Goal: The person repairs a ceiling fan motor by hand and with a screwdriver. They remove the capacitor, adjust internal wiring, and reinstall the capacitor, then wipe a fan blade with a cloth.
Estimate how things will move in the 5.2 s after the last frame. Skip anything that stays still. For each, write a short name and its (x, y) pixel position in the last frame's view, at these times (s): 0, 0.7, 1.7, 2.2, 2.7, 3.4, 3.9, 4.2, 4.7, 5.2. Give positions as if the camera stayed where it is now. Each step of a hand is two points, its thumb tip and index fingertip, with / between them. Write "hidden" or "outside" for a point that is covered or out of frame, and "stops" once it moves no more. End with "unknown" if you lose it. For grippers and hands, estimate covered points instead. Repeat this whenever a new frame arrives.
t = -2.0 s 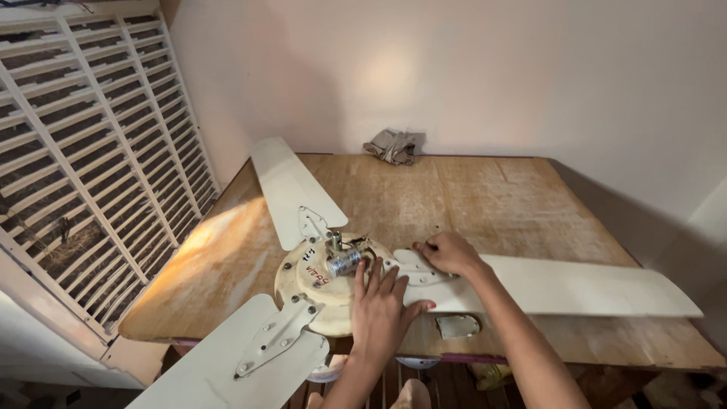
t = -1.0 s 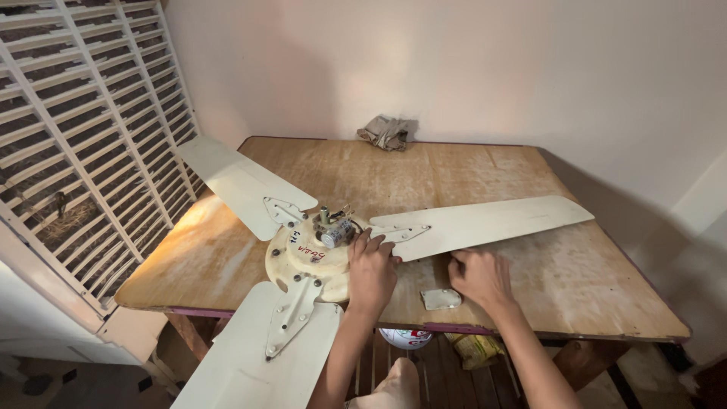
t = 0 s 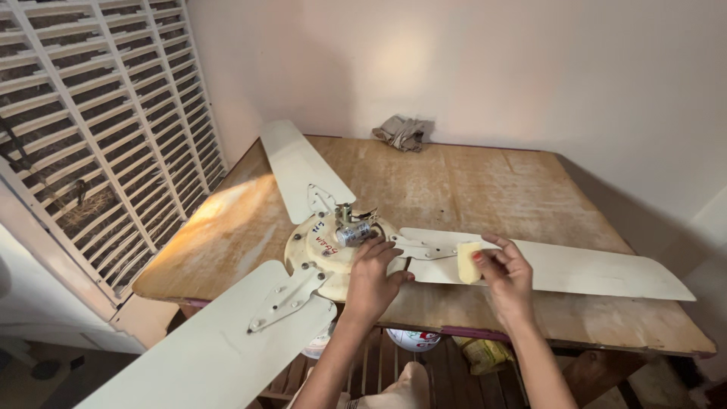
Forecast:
small cream plastic tray: (469, 262) (431, 281) (441, 304) (438, 289) (446, 276) (452, 296) stops
black-handled screwdriver: hidden hidden hidden hidden hidden hidden hidden (530, 266) (482, 235) (422, 227)
left hand: (408, 275)/(399, 252) (418, 292)/(415, 275) (394, 286)/(405, 269) (400, 274)/(410, 260) (416, 279)/(421, 262) (418, 268)/(424, 260) (419, 265)/(425, 260) (415, 272)/(422, 260) (409, 290)/(414, 278) (375, 261)/(378, 247)
right hand: (474, 254)/(481, 235) (439, 287)/(447, 275) (454, 315)/(448, 308) (450, 297)/(443, 293) (457, 286)/(456, 284) (489, 275)/(479, 256) (487, 267)/(482, 251) (539, 273)/(547, 257) (508, 226)/(516, 212) (438, 213)/(438, 194)

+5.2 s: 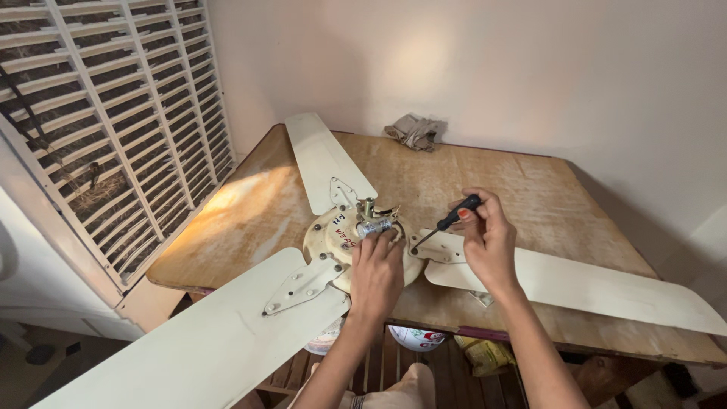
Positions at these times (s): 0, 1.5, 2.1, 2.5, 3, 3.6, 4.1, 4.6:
black-handled screwdriver: (446, 223) (436, 214) (434, 214) (431, 219) (435, 216) stops
left hand: (397, 255)/(401, 241) (417, 254)/(408, 250) stops
right hand: (463, 210)/(464, 192) (443, 212)/(441, 197) (437, 207)/(443, 193) (432, 210)/(443, 198) (437, 208)/(440, 197) (439, 205)/(448, 199) (439, 216)/(437, 194) (437, 205)/(447, 203)

